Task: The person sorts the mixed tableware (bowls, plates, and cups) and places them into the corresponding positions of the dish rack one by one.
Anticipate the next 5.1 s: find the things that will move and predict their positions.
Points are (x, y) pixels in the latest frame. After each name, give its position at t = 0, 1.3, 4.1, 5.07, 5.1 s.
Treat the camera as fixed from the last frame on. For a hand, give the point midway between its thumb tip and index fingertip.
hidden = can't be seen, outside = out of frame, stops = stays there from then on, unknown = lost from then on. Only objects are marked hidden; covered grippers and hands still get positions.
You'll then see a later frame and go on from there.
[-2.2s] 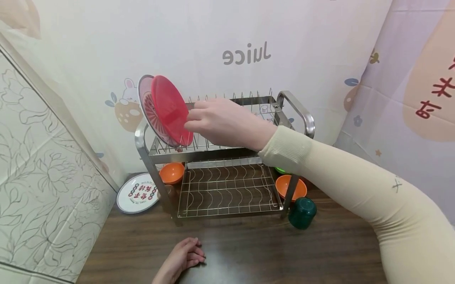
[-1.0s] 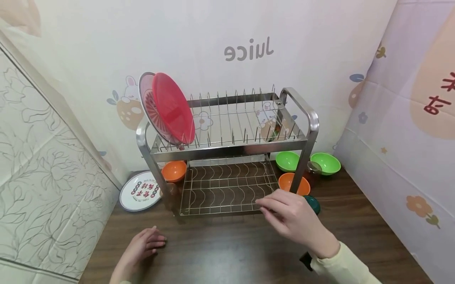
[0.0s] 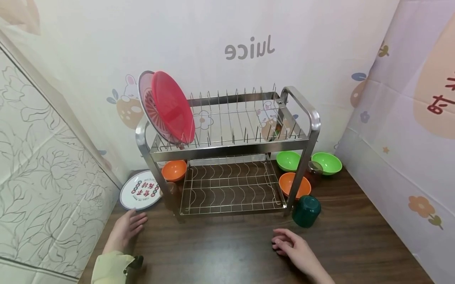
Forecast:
white plate with red Chinese characters: (141, 190) (142, 191) (176, 251) (237, 248) (239, 248)
left hand: (139, 211) (134, 209) (158, 258) (215, 248) (217, 248)

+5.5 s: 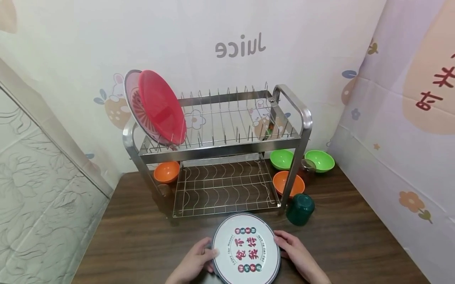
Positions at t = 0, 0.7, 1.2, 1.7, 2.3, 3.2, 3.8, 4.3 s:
white plate with red Chinese characters: (246, 249) (247, 249) (254, 240) (258, 224) (248, 218) (233, 190) (229, 99) hidden
left hand: (225, 252) (215, 250) (197, 255) stops
right hand: (280, 236) (278, 244) (287, 228) (284, 205) (269, 195) (258, 146) (266, 53) unknown

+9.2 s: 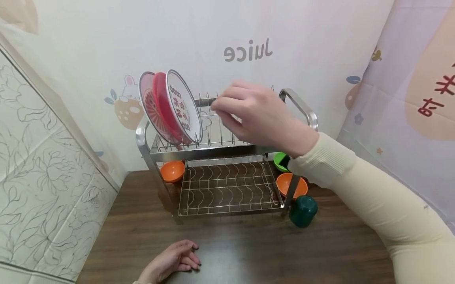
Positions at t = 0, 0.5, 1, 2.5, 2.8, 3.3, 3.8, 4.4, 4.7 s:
dark teal translucent cup: (303, 211) (303, 211) (303, 211) (301, 211) (301, 210) (301, 216) (287, 230) (247, 241) (240, 242)
right hand: (221, 112) (265, 141) (297, 162) (306, 203) (307, 204) (307, 208) (295, 216) (257, 228) (249, 230)

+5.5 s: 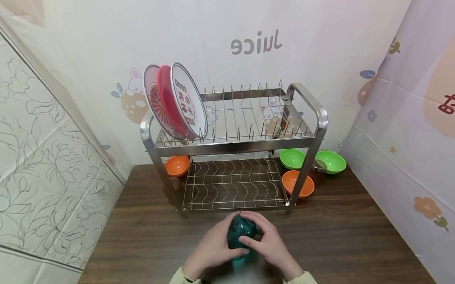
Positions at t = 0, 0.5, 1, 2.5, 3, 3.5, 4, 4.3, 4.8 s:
dark teal translucent cup: (242, 233) (237, 225) (215, 198) (203, 163) (203, 160) (202, 158) (201, 156) (199, 155) (196, 144)
left hand: (252, 232) (248, 224) (223, 195) (209, 160) (208, 156) (207, 154) (206, 155) stops
right hand: (247, 226) (248, 222) (259, 229) (269, 235) (273, 232) stops

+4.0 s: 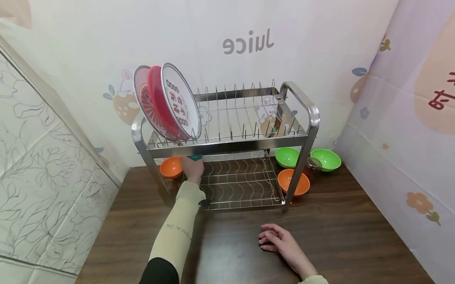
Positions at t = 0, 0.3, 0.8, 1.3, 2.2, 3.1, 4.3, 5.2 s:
dark teal translucent cup: (196, 157) (194, 156) (191, 144) (191, 145) (192, 145) (193, 156) stops
left hand: (201, 156) (199, 154) (198, 154) (199, 157) (201, 153) (219, 163) (209, 222) (209, 223)
right hand: (270, 231) (270, 232) (270, 232) (270, 232) (269, 232) (269, 232) (269, 232) (297, 213)

